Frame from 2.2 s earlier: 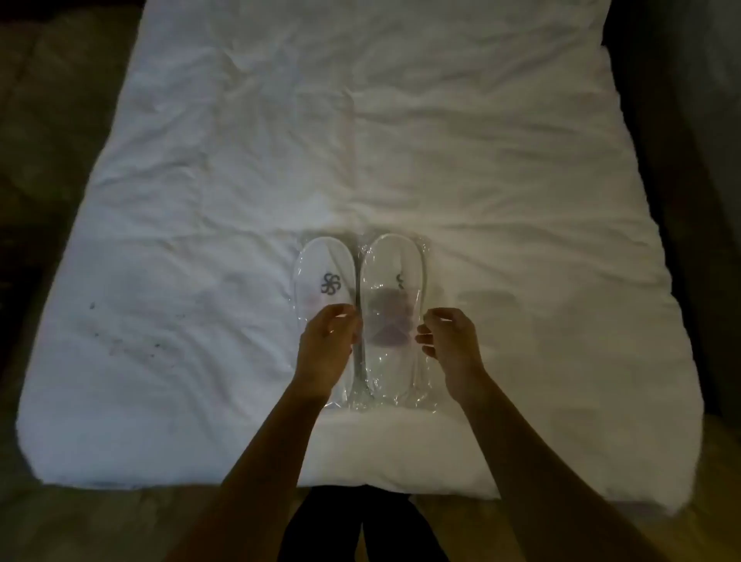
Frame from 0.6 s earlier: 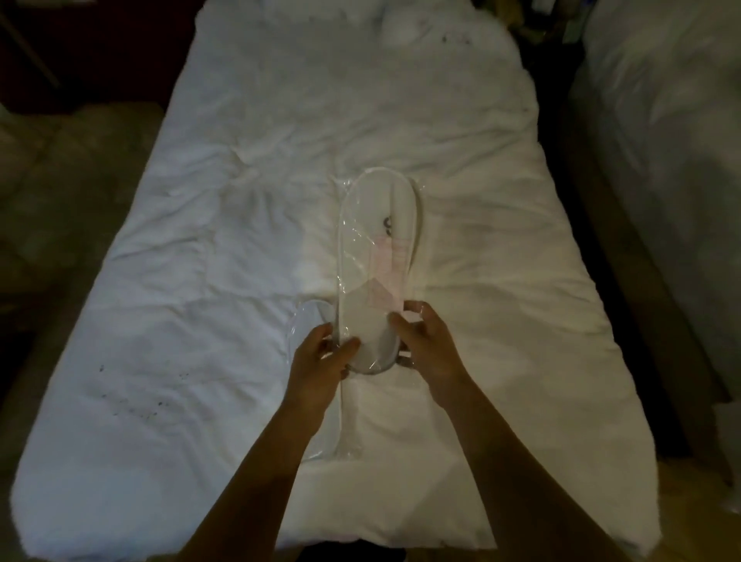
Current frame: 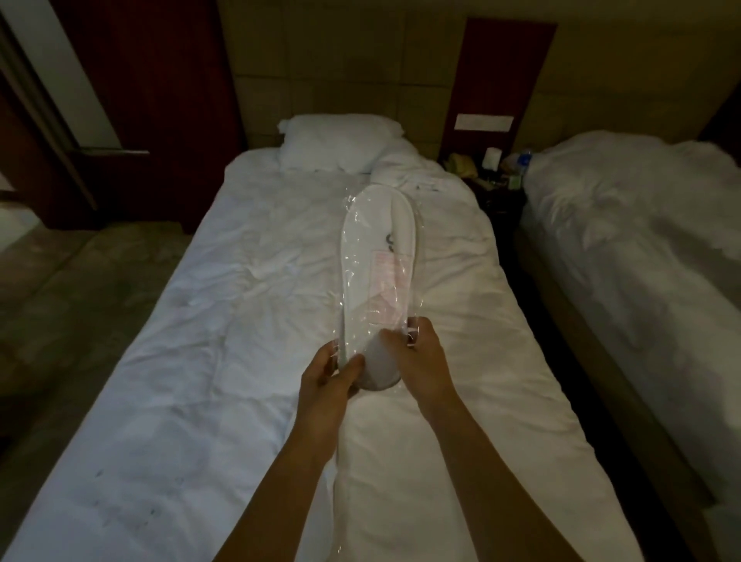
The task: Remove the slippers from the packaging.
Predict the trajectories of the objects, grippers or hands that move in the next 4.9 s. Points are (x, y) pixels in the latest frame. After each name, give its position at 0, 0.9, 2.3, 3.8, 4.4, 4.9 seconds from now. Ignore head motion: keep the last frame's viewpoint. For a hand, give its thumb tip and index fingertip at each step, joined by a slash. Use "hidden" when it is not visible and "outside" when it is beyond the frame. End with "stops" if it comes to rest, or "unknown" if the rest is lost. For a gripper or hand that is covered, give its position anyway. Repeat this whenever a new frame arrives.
white slipper with logo: hidden (377, 222) (338, 209) (358, 193) (338, 195) (277, 210)
clear plastic slipper wrapper: (380, 285) (379, 225) (340, 211) (359, 200) (340, 199) (281, 215)
left hand: (359, 356)/(353, 339) (372, 334)/(351, 314) (270, 295)/(280, 328) (273, 338)/(287, 343) (238, 291)/(233, 284) (269, 261)/(269, 252)
right hand: (382, 330)/(395, 323) (339, 284)/(348, 279) (329, 273)/(330, 253) (345, 250)/(347, 233) (336, 246)/(335, 233) (287, 255)/(297, 245)

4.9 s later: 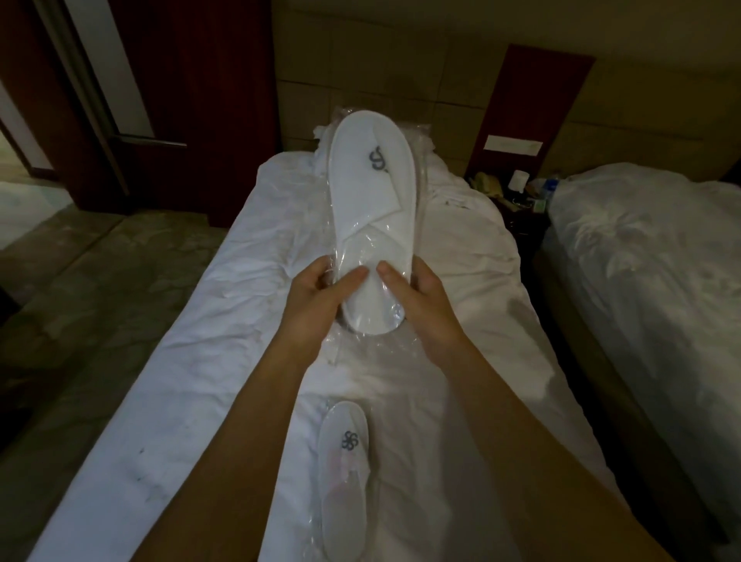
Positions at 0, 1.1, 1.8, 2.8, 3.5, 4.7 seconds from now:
white slipper with logo: (373, 222) (297, 211) (349, 256) (429, 423) (474, 521) outside
clear plastic slipper wrapper: (375, 227) (298, 214) (345, 255) (412, 383) (410, 432) (411, 480)
left hand: (363, 268)/(359, 260) (310, 261)/(300, 249) (352, 279)/(343, 277) (421, 386)/(405, 391) (433, 432)/(422, 441) (405, 508)/(379, 497)
right hand: (380, 264)/(383, 255) (339, 305)/(348, 291) (364, 331)/(366, 319) (438, 490)/(443, 469) outside outside

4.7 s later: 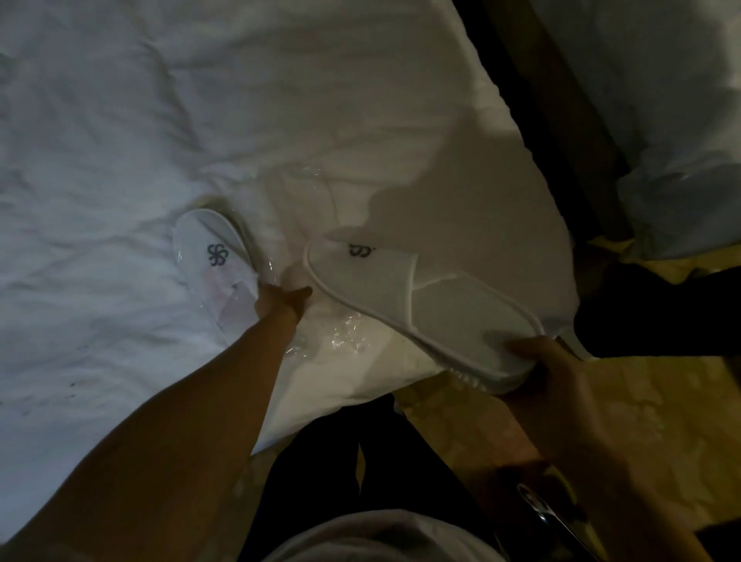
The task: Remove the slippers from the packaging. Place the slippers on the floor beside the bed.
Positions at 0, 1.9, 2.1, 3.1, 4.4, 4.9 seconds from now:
white slipper with logo: (423, 311) outside outside outside outside outside
clear plastic slipper wrapper: (317, 257) (203, 348) (203, 348) hidden hidden hidden
left hand: (309, 289)/(283, 290) outside outside outside outside outside
right hand: (511, 343)/(495, 311) outside outside outside outside outside

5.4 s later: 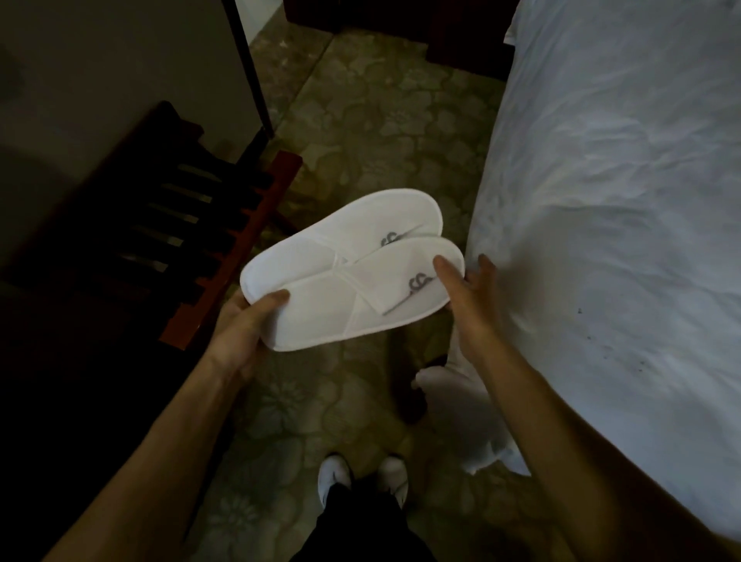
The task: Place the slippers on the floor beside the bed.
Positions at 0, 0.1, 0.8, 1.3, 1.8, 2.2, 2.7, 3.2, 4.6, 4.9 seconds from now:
white slipper with logo: (361, 297) (359, 298) (355, 322) (366, 301) (368, 322) (359, 339) (348, 346) (365, 350) (387, 355) (386, 357)
white slipper with logo: (342, 235) (339, 240) (359, 266) (408, 281) (406, 319) (394, 337) (392, 355) (398, 356) (413, 365) (413, 367)
left hand: (291, 295)/(280, 273) (286, 296)/(277, 273) (282, 278)/(293, 271) (390, 336)/(385, 323) (374, 348)/(374, 339) (358, 358)/(355, 346) (343, 358)/(340, 347) (361, 360)/(360, 350) (381, 361)/(380, 347) (381, 363)/(379, 348)
right hand: (439, 256)/(479, 252) (433, 262)/(467, 255) (424, 300)/(428, 291) (426, 340)/(427, 332) (411, 364)/(410, 352) (401, 374)/(403, 369) (392, 392)/(398, 388) (395, 383)/(404, 379) (411, 389)/(427, 387) (412, 389)/(427, 384)

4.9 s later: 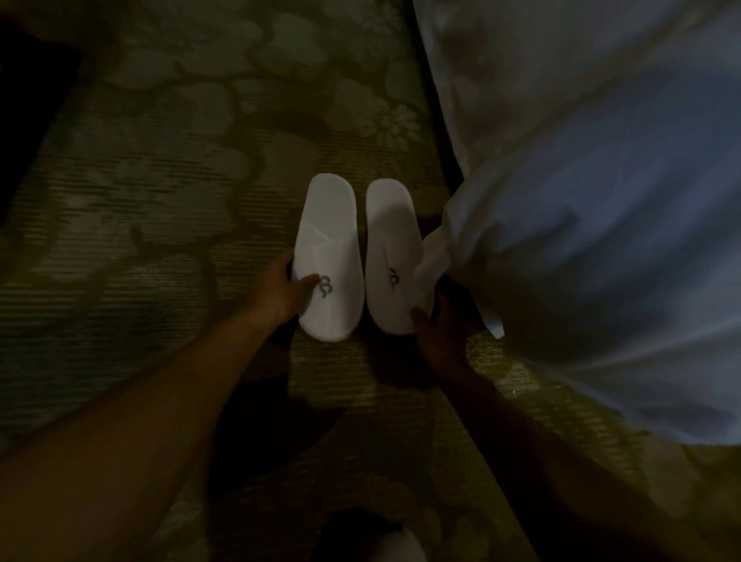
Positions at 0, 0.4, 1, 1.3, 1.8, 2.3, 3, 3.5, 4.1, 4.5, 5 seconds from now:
white slipper with logo: (329, 257) (331, 261) (344, 262) (352, 261) (356, 258) (357, 255) (356, 256) (356, 255) (357, 256) (357, 256) (362, 248)
white slipper with logo: (396, 257) (395, 258) (406, 258) (413, 256) (420, 254) (418, 254) (417, 255) (414, 254) (413, 257) (415, 257) (410, 254)
left hand: (321, 272)/(305, 246) (318, 274)/(301, 258) (332, 280)/(315, 259) (340, 280)/(323, 260) (342, 273)/(328, 253) (339, 270)/(322, 245) (343, 271)/(328, 246) (342, 291)/(319, 262) (362, 320)/(335, 277) (361, 322)/(337, 281) (363, 309)/(339, 260)
right hand: (414, 305)/(437, 286) (415, 306)/(436, 283) (433, 309)/(452, 287) (441, 309)/(459, 285) (449, 309)/(461, 289) (447, 305)/(466, 284) (449, 306)/(465, 285) (439, 319)/(457, 293) (424, 328)/(441, 295) (424, 328)/(440, 295) (422, 328)/(448, 289)

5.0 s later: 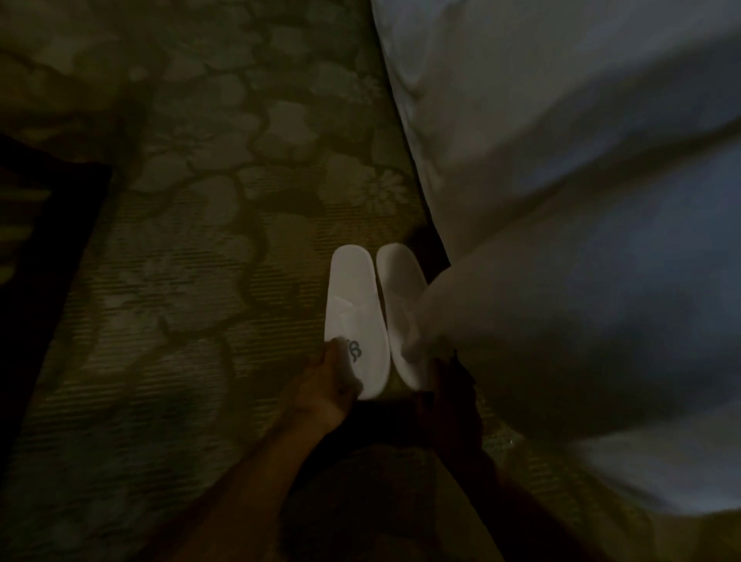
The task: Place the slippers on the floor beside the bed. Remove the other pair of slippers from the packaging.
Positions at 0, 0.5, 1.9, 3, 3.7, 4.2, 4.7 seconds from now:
right hand: (417, 390)/(439, 350) (408, 400)/(412, 377) unknown

